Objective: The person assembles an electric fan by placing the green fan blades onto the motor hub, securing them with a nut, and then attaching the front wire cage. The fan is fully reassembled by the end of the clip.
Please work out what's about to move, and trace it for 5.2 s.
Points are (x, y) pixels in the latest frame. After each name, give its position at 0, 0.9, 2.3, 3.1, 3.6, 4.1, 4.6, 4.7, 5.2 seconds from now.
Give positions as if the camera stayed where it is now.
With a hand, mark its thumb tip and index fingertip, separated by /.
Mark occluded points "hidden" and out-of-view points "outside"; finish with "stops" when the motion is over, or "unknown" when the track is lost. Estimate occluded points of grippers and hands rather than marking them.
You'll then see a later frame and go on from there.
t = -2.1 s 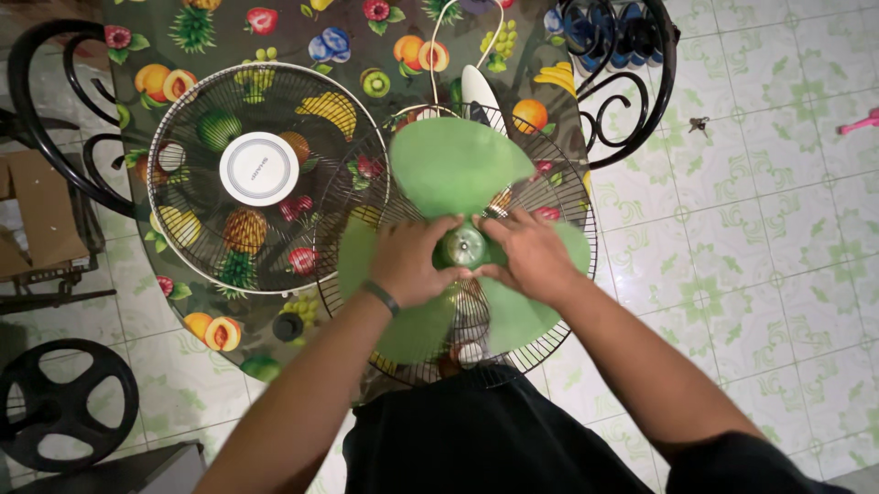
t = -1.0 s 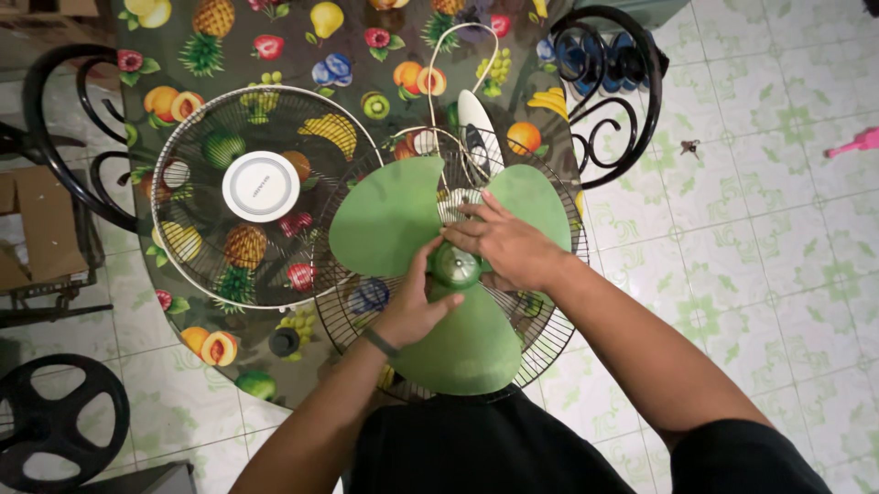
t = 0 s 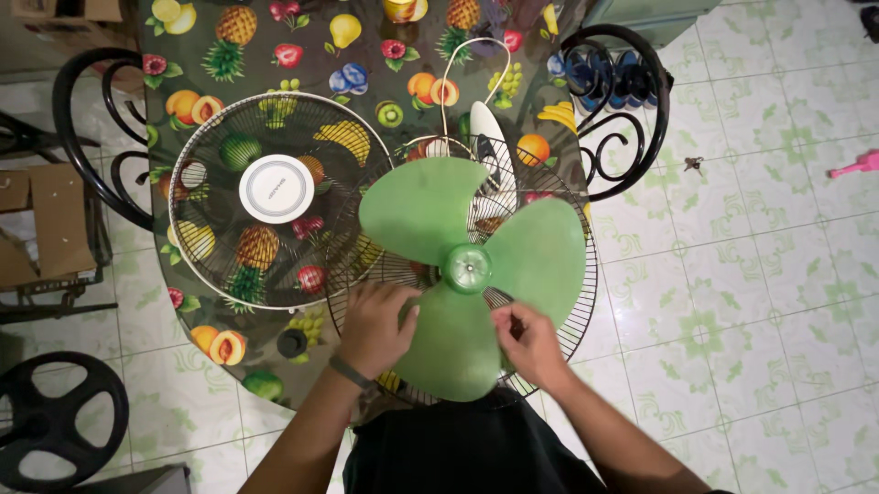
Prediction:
left hand: (415, 309)/(416, 294) (459, 312)/(433, 275) (432, 339)/(447, 292) (461, 308)/(466, 285) (461, 299)/(456, 258) (455, 291)/(456, 281) (459, 305)/(466, 296) (456, 309)/(464, 296) (449, 376)/(448, 372)
right hand: (494, 322)/(491, 312) (469, 294)/(459, 248) (453, 292)/(483, 244) (460, 294)/(474, 235) (473, 294)/(467, 236) (457, 290)/(477, 236) (467, 292)/(474, 238) stops

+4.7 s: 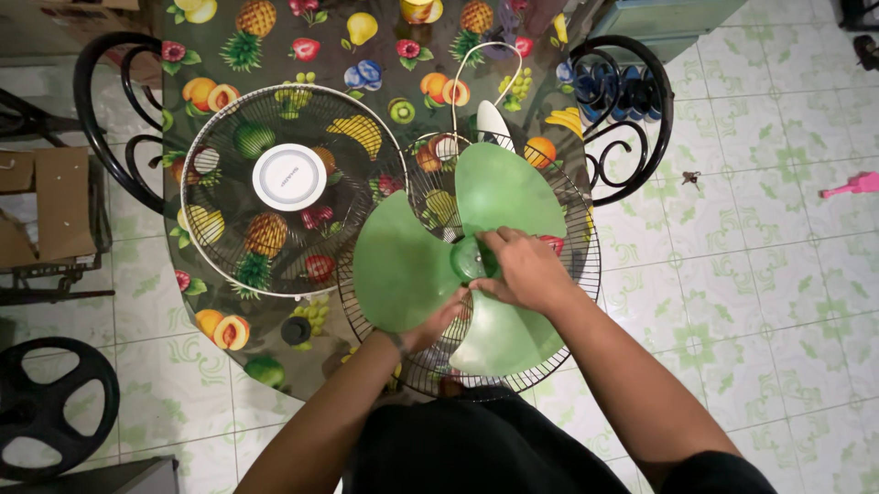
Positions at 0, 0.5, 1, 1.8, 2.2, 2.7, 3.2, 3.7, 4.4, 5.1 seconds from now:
black round blade nut: (295, 329) (295, 329) (303, 329) (311, 329) (313, 331) (327, 291) (464, 266) (470, 260) stops
left hand: (460, 308)/(468, 295) (456, 368)/(455, 366) (298, 283)/(302, 294) (313, 336)/(302, 314) (325, 337)/(310, 318) (344, 297)/(323, 276) (471, 279)/(466, 246) (478, 275)/(476, 245) (475, 276)/(470, 251) (463, 268)/(478, 235)

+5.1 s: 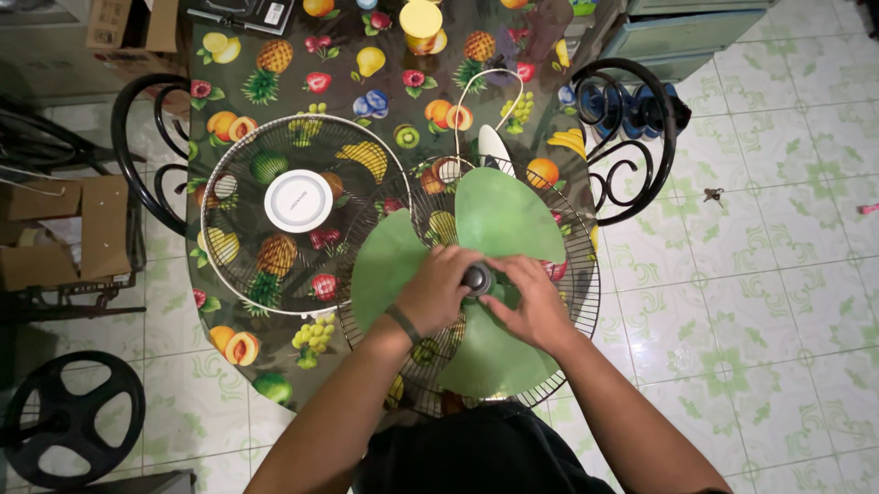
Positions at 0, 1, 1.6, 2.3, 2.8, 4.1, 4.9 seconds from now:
left hand: (466, 288)/(480, 256) (471, 304)/(464, 259) (467, 305)/(462, 260) stops
right hand: (484, 300)/(488, 257) (482, 292)/(466, 272) (465, 293)/(482, 270) (462, 291)/(483, 270) (460, 275)/(485, 273) (465, 294)/(462, 267) (473, 298)/(460, 264)

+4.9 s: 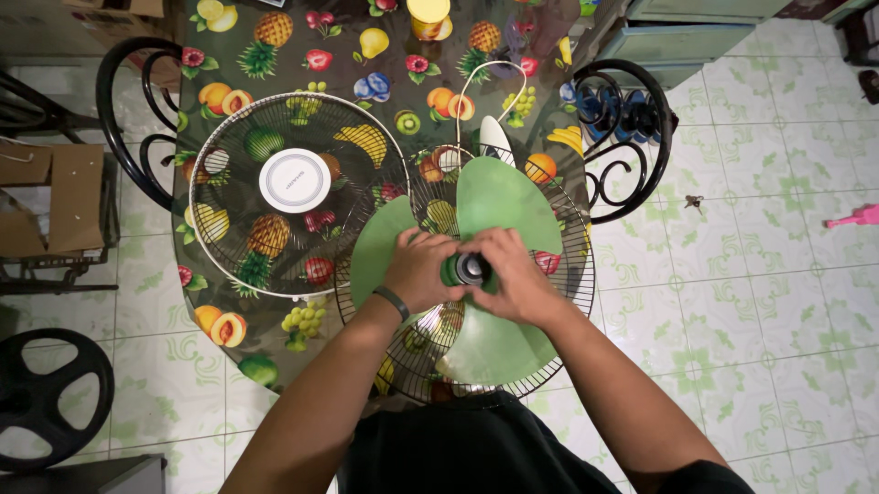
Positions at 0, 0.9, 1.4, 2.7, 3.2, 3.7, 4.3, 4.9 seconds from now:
left hand: (467, 293)/(464, 253) (469, 292)/(468, 247) (470, 293)/(468, 246) (476, 283)/(495, 268) (479, 284)/(492, 270) (464, 286)/(490, 270) (473, 285)/(493, 268) (469, 279)/(498, 264)
right hand: (477, 286)/(467, 251) (473, 285)/(485, 252) (480, 285)/(480, 255) (479, 321)/(494, 318) (476, 323)/(491, 318) (494, 295)/(503, 288) (524, 284)/(527, 263) (512, 304)/(521, 301)

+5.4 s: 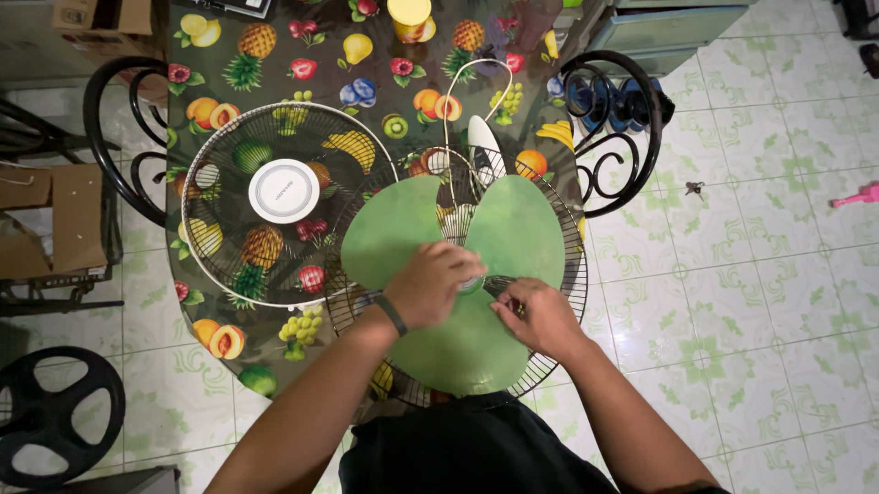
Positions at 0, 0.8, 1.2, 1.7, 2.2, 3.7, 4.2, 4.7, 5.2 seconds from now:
left hand: (461, 288)/(478, 271) (477, 287)/(465, 265) (464, 283)/(478, 268) (472, 287)/(490, 277) (462, 290)/(483, 291) (480, 283)/(458, 267) (484, 271)/(462, 270) (478, 284)/(464, 263) (486, 270)/(464, 266)
right hand: (496, 310)/(506, 306) (491, 313)/(505, 313) (488, 313)/(503, 314) (487, 315)/(503, 317) (488, 314)/(504, 316) (468, 309)/(466, 309) stops

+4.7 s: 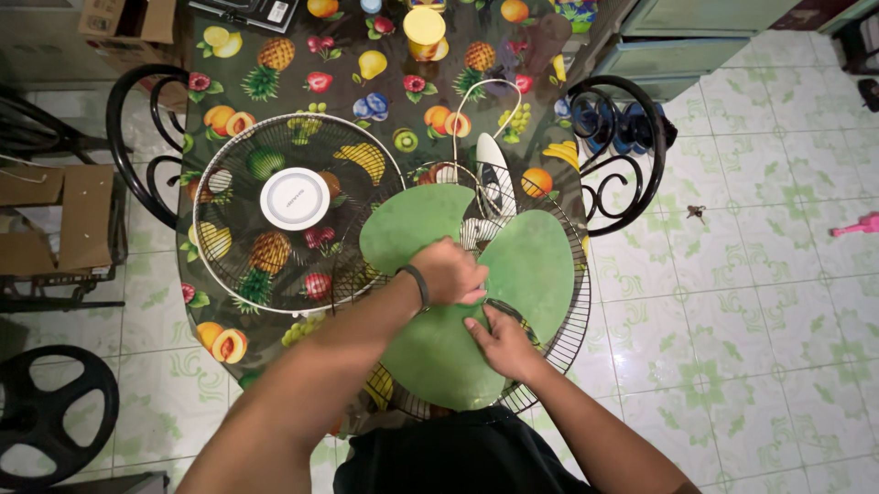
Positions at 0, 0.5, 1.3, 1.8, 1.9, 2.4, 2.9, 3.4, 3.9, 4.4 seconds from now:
left hand: (480, 296)/(466, 276) (488, 283)/(466, 278) (486, 284)/(466, 280) (482, 293)/(466, 273) (484, 293)/(466, 276) (491, 280)/(470, 277) (488, 293)/(470, 278) (485, 298)/(465, 267) (487, 287)/(465, 277) (492, 292)/(462, 268)

